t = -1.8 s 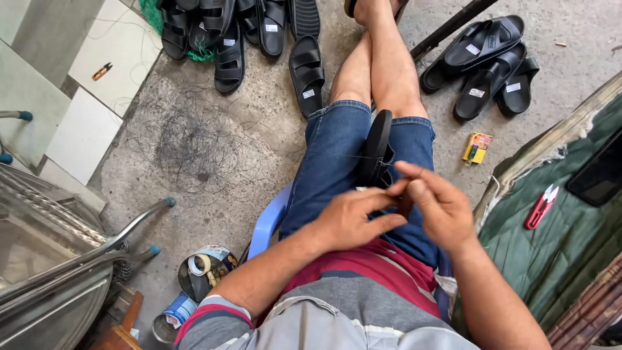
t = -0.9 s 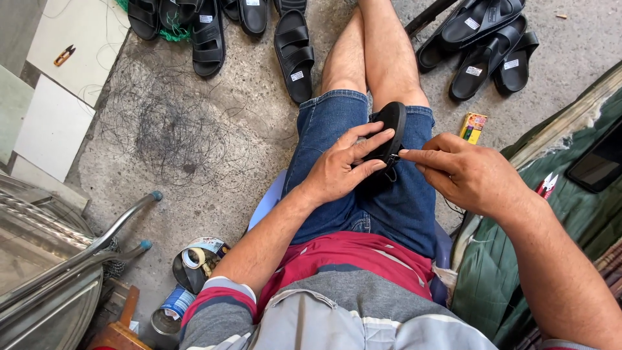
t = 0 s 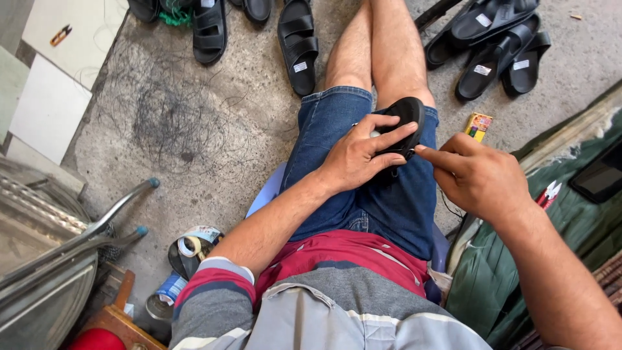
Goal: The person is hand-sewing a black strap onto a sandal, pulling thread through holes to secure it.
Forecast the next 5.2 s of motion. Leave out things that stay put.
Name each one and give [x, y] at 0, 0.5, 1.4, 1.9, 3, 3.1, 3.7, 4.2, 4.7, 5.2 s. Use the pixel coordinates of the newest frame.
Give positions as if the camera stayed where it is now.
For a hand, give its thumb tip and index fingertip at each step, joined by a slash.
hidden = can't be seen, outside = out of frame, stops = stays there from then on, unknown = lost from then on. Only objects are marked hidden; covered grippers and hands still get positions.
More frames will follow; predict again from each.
black sandal: [400, 134] [406, 129] [396, 141] [395, 139] [391, 141] [391, 139] [388, 143] stops
sewing awl: [414, 151] [421, 145] [412, 151] [406, 150] [440, 162] [429, 170] [413, 173] [443, 147] [443, 144] [487, 149]
thin sewing thread: hidden hidden [384, 151] [390, 148] [404, 150] [397, 156] [390, 159] [400, 158] [402, 147] [411, 144]
left hand: [402, 159]/[411, 129] [410, 154]/[417, 121] [365, 158]/[370, 154] [387, 160]/[387, 131] [396, 154]/[404, 144] [390, 155]/[395, 147] [374, 169]/[382, 158] [345, 201]/[366, 208] [369, 151]/[386, 133] [287, 103]/[288, 120]
right hand: [439, 163]/[419, 148] [437, 151]/[424, 143] [422, 162]/[413, 141] [419, 163]/[411, 145] [416, 152]/[412, 145] [402, 162]/[397, 165] [391, 172]/[398, 167] [437, 120]/[428, 121] [438, 120]/[432, 126] [487, 152]/[478, 121]

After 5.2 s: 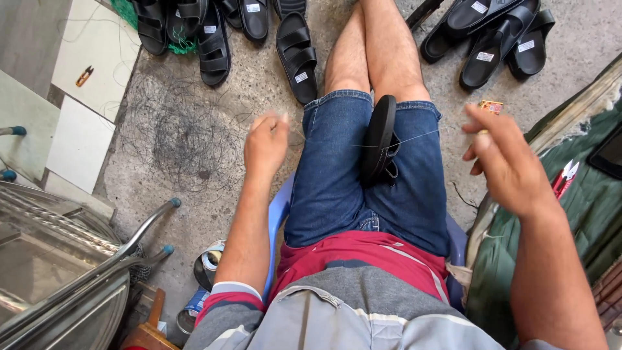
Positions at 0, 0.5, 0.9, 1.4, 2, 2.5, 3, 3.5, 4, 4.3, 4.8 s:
black sandal: [380, 140] [386, 139] [394, 135] [399, 129] [402, 128] [404, 128] [392, 135] [390, 137] [387, 137] stops
sewing awl: [483, 136] [404, 150] [412, 147] [416, 142] [419, 141] [417, 142] [407, 147] [411, 150] [406, 152] [449, 157] [444, 172]
thin sewing thread: [408, 140] [414, 140] [424, 134] [431, 129] [431, 130] [427, 131] [380, 149] [382, 141] [398, 144] [408, 146] [411, 137]
left hand: [285, 115]/[289, 130] [380, 160]/[386, 122] [398, 154]/[401, 113] [402, 153]/[407, 116] [408, 151]/[411, 114] [411, 152]/[414, 115] [366, 159]/[369, 153] [374, 147]/[374, 127] [370, 156]/[404, 124] [379, 160]/[403, 123] [405, 161]/[407, 144]
right hand: [482, 139]/[470, 109] [423, 160]/[397, 148] [435, 158]/[412, 146] [430, 147]/[419, 141] [431, 143]/[422, 140] [427, 142]/[422, 141] [416, 151]/[409, 140] [414, 155]/[408, 140] [417, 164]/[404, 147] [464, 176]/[442, 146] [449, 181]/[428, 159]

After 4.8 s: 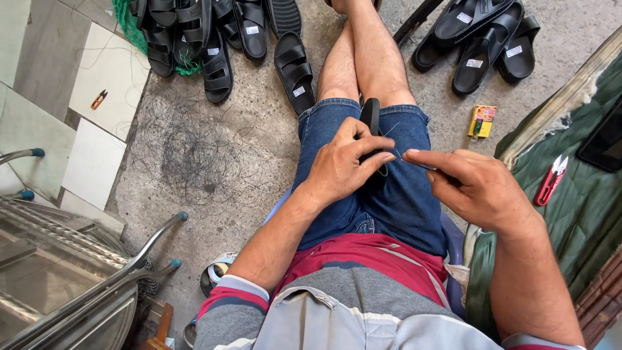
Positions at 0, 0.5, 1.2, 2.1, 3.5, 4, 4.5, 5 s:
red thread snips: [551, 181] [551, 181] [551, 181] [551, 181] [404, 159] [391, 153] [387, 153] [415, 147]
sewing awl: [426, 166] [394, 145] [396, 183] [408, 159] hidden hidden hidden hidden
thin sewing thread: [394, 136] [385, 136] [374, 162] [378, 153] [366, 152] [364, 153] [364, 153] [349, 149]
left hand: [390, 159]/[392, 143] [374, 142]/[373, 137] [347, 163]/[351, 161] [354, 157]/[366, 139] [358, 159]/[357, 155] [357, 159]/[358, 156] [360, 160]/[361, 157] [320, 127]/[325, 128]
right hand: [432, 175]/[410, 155] [401, 145]/[391, 141] [378, 185]/[378, 179] [403, 148]/[402, 150] [393, 165]/[393, 142] [387, 158]/[388, 144] [387, 156]/[385, 146] [402, 152]/[408, 134]

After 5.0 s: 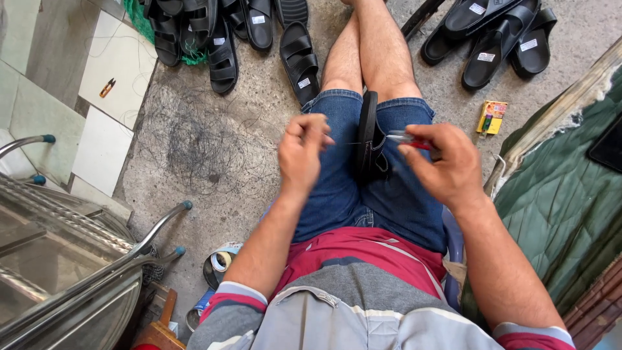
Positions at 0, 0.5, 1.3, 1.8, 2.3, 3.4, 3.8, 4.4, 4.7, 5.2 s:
black sandal: [369, 137] [398, 134] [412, 127] [414, 121] [384, 135] [361, 144] stops
red thread snips: [414, 142] [443, 150] [453, 151] [451, 146] [422, 101] [451, 199] [537, 196] [530, 194] stops
sewing awl: hidden hidden hidden hidden hidden hidden hidden [381, 198] [389, 185] [375, 196]
thin sewing thread: [348, 143] hidden hidden [333, 155] hidden hidden [307, 184] [300, 184] [302, 184] [305, 188]
left hand: [319, 120]/[325, 122] [389, 158]/[392, 145] [424, 153]/[427, 145] [420, 145]/[422, 137] [325, 138]/[331, 118] [373, 204]/[354, 163] [362, 208]/[347, 168] [363, 207]/[354, 171] [376, 211]/[357, 164] [368, 210]/[356, 168]
right hand: [401, 147]/[408, 129] [434, 155]/[440, 136] [449, 159]/[450, 139] [447, 157]/[451, 141] [402, 117]/[427, 84] [440, 210]/[450, 193] [519, 191]/[553, 192] [399, 211]/[379, 193] [380, 200]/[380, 162] [391, 205]/[378, 196]

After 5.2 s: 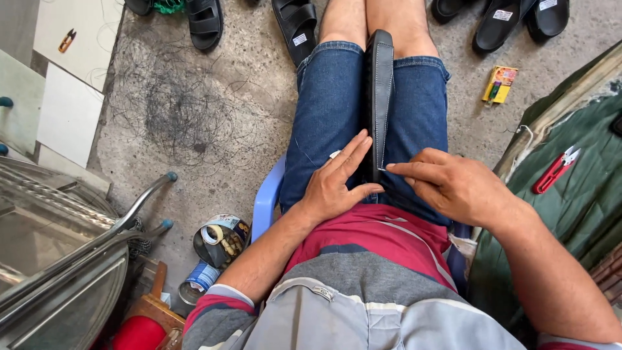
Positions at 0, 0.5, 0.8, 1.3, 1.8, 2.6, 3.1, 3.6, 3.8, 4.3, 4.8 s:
sewing awl: [391, 171] [390, 172] [390, 171] [391, 171] [396, 168] [399, 169] [399, 166] [402, 166] [399, 169] [397, 171] [394, 173]
thin sewing thread: [310, 160] [309, 160] [310, 159] [311, 159] [309, 154] [309, 152] [308, 151] [306, 152] [345, 152] [359, 158] [373, 164]
left hand: [380, 186]/[371, 139] [381, 187]/[374, 141] [382, 187]/[374, 141] [384, 186]/[376, 142] [385, 178]/[384, 141] [392, 180]/[385, 140] [393, 177]/[385, 135] [388, 185]/[365, 120] [362, 183]/[321, 121] [369, 214]/[334, 128] [356, 176]/[360, 163]
right hand: [409, 181]/[393, 171] [408, 181]/[389, 170] [412, 182]/[389, 169] [412, 184]/[390, 170] [410, 176]/[396, 169] [415, 184]/[396, 167] [408, 171]/[397, 165] [406, 173]/[407, 165] [403, 173]/[412, 161] [361, 171]/[356, 149] [390, 155]/[388, 150]

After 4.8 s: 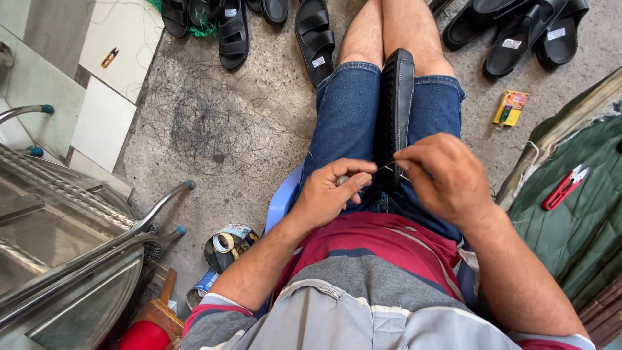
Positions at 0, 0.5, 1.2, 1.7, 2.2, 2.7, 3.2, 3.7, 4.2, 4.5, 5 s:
black sandal: [396, 117] [396, 117] [396, 116] [392, 115] [392, 119] [392, 119] [392, 119] [390, 115] [389, 127] stops
sewing awl: [402, 175] [399, 171] [404, 173] [541, 155] [416, 172] [416, 170] [470, 97] [426, 13] outside outside outside
thin sewing thread: [383, 167] [390, 169] [385, 170] [429, 165] [343, 157] [338, 181] [371, 130] [408, 73] [418, 74] [417, 83] [414, 95]
left hand: [366, 179]/[371, 168] [384, 187]/[389, 176] [376, 176]/[398, 148] [379, 176]/[393, 149] [264, 140]/[265, 112] outside [368, 176]/[345, 128] [397, 174]/[376, 128] [390, 189]/[371, 144] [391, 186]/[372, 140] [389, 192]/[371, 143]
right hand: [399, 159]/[397, 154] [398, 168]/[395, 163] [407, 186]/[398, 165] [525, 169]/[534, 121] [408, 184]/[406, 161] [409, 182]/[409, 180] [461, 113]/[480, 107] [418, 28]/[430, 15] [438, 14]/[435, 5] [432, 7]/[433, 3] outside

